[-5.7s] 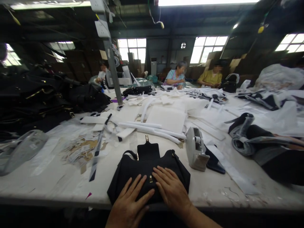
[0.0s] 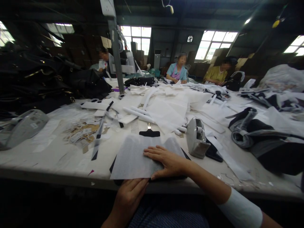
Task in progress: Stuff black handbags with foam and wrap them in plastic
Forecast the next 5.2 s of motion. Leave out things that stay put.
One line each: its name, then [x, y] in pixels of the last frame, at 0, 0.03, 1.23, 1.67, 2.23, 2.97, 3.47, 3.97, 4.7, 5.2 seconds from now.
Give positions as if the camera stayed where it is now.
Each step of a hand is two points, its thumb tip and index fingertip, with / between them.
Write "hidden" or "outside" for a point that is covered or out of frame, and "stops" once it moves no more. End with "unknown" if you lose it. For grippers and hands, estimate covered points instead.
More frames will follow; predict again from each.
black handbag: [150, 165] [150, 165] [150, 165] [150, 165] [150, 165] [150, 165] [150, 165] [150, 165] [150, 155] [150, 157]
thin white foam sheet: [145, 158] [145, 158] [150, 156] [150, 156] [150, 156] [150, 156] [149, 153] [150, 148] [151, 145] [150, 150]
left hand: [144, 186]/[149, 179] [145, 186]/[150, 180] [145, 172]/[153, 159] [145, 172]/[153, 160] [145, 171]/[154, 160] [144, 171]/[151, 156] [139, 168]/[145, 160] unknown
right hand: [154, 181]/[143, 154] [154, 181]/[143, 154] [158, 160]/[153, 160] [157, 163]/[152, 163] [156, 164]/[150, 159] [155, 159]/[151, 146] [156, 160]/[153, 145] [161, 147]/[158, 143] [163, 141]/[161, 145] [158, 147]/[159, 146]

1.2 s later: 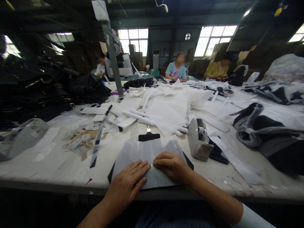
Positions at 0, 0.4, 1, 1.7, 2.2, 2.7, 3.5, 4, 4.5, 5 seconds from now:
black handbag: [150, 166] [150, 166] [150, 166] [150, 166] [150, 166] [150, 166] [150, 158] [150, 161] [149, 156] [148, 157]
thin white foam sheet: [148, 162] [149, 162] [149, 161] [149, 162] [148, 159] [150, 154] [150, 151] [149, 157] stops
left hand: [144, 179]/[152, 165] [145, 179]/[152, 166] [144, 178]/[153, 166] [143, 178]/[150, 162] [138, 175]/[144, 165] unknown
right hand: [157, 166]/[152, 166] [156, 169]/[151, 170] [156, 170]/[149, 165] [154, 164]/[151, 150] [156, 165]/[153, 149] [161, 151]/[158, 146] [163, 144]/[160, 149] [158, 151]/[159, 149] [160, 147]/[162, 150] [159, 146]/[156, 147]

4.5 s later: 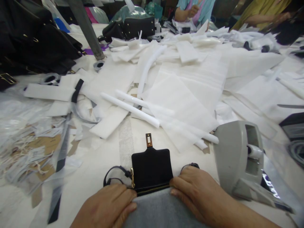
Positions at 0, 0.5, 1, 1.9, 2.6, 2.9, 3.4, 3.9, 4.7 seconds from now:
black handbag: [153, 196] [151, 193] [154, 197] outside [159, 224] outside outside outside outside
thin white foam sheet: [154, 212] [154, 204] [153, 215] outside outside outside outside stops
left hand: [135, 205]/[135, 198] [133, 190]/[137, 183] [140, 209]/[145, 197] outside/[157, 212] outside/[159, 216] outside/[158, 217] outside/[149, 220] outside outside
right hand: [173, 187]/[177, 193] [171, 181]/[165, 180] [173, 221]/[160, 201] outside/[163, 206] [146, 157]/[144, 145] [165, 217]/[154, 220] outside outside outside

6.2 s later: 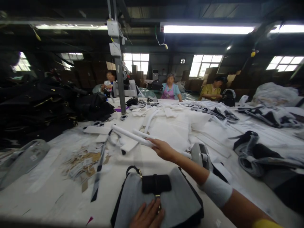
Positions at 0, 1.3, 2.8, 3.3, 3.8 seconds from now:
thin white foam sheet: [159, 201] [166, 205] [156, 209] [128, 213] [128, 213]
white foam tube: [133, 136] outside hidden hidden hidden
rectangular white foam pad: [130, 145] [130, 145] [130, 145] [128, 143] [156, 168]
left hand: outside/[164, 212] [151, 217]/[168, 210] outside/[171, 219] unknown
right hand: [152, 149]/[147, 143] outside [179, 197]/[175, 195] [129, 145]/[129, 140] [151, 165]/[145, 163]

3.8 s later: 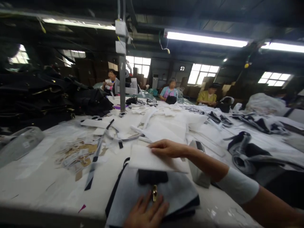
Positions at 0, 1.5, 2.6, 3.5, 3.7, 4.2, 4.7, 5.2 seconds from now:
rectangular white foam pad: [154, 158] [153, 193] [157, 197] [160, 202] [159, 200] [157, 199] [156, 199] [153, 201]
right hand: [151, 153]/[144, 152] [162, 208]/[153, 192] [165, 213]/[159, 205] [186, 222]/[172, 209] [186, 223]/[172, 210] [168, 227]/[160, 199] [173, 216]/[160, 204] [173, 213]/[163, 200]

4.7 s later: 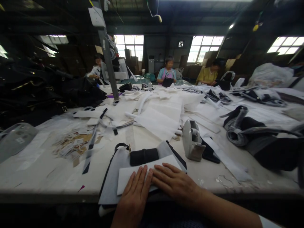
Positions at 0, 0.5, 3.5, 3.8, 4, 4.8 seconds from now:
black handbag: [144, 171] [144, 171] [143, 162] [137, 160] [137, 158] [135, 157]
thin white foam sheet: [113, 181] [113, 181] [116, 165] [113, 164] [113, 163] [109, 160]
white foam tube: [104, 211] hidden [154, 160] [150, 154] [150, 152] [147, 152]
rectangular white foam pad: [147, 174] [145, 177] [123, 166] [116, 167] [114, 165] [109, 163]
translucent plastic strip: hidden hidden [191, 198] [163, 192] [158, 186] [159, 172]
left hand: [143, 189]/[152, 173] [142, 186]/[151, 174] [137, 171]/[141, 155] [135, 166]/[133, 152] [134, 164]/[133, 150] [127, 164]/[127, 149]
right hand: [163, 186]/[151, 179] [163, 184]/[154, 175] [178, 171]/[178, 158] [156, 184]/[157, 163] [170, 173]/[172, 162] [169, 165]/[170, 162]

